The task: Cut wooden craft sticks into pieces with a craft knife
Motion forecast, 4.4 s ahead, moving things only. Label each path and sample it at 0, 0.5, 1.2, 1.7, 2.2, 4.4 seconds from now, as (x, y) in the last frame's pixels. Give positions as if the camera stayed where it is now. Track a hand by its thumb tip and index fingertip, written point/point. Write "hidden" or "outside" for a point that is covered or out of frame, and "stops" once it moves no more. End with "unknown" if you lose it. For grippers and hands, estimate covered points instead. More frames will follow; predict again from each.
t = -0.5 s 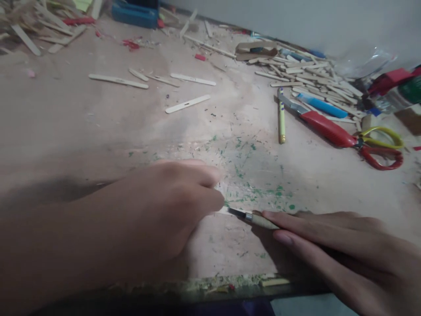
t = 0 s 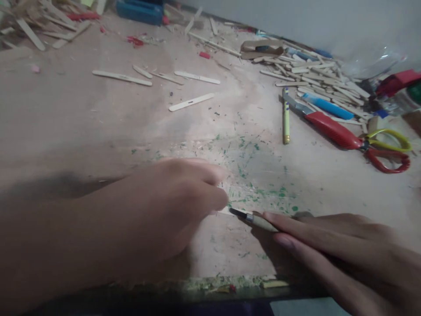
craft knife with wooden handle: hidden (264, 223) (264, 216) (263, 217) (263, 218) (273, 160)
left hand: (189, 196)/(191, 235) (198, 193)/(195, 229) (196, 194)/(193, 230) (194, 195)/(195, 227) (195, 194)/(193, 226) unknown

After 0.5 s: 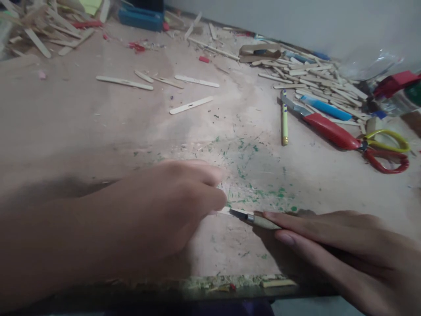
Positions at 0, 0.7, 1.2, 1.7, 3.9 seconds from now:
craft knife with wooden handle: (263, 222) (262, 215) (262, 217) (262, 218) (271, 161)
right hand: (291, 226)/(252, 206) (272, 216)/(248, 215) (276, 221)/(251, 229) (269, 247)/(247, 223) (285, 168)/(261, 148)

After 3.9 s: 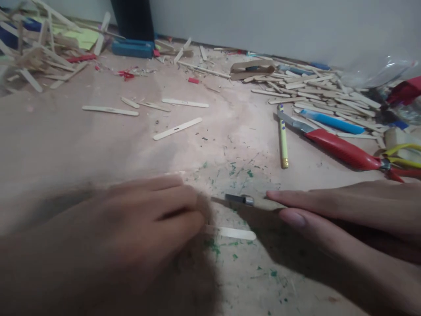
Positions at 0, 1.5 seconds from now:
craft knife with wooden handle: (264, 204) (251, 235)
right hand: (284, 211)/(249, 190) (272, 247)/(235, 229)

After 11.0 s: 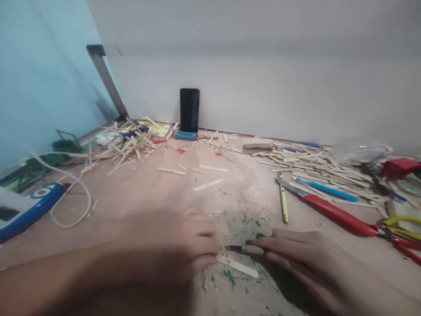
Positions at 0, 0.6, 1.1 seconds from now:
craft knife with wooden handle: (253, 250) (263, 264) (265, 250)
wooden craft stick: (232, 263) (237, 268) (234, 254)
left hand: (216, 254)/(204, 265) (220, 256)/(207, 270) (206, 245)/(218, 264)
right hand: (259, 245)/(252, 265) (266, 288)/(256, 265) (273, 293)/(264, 269)

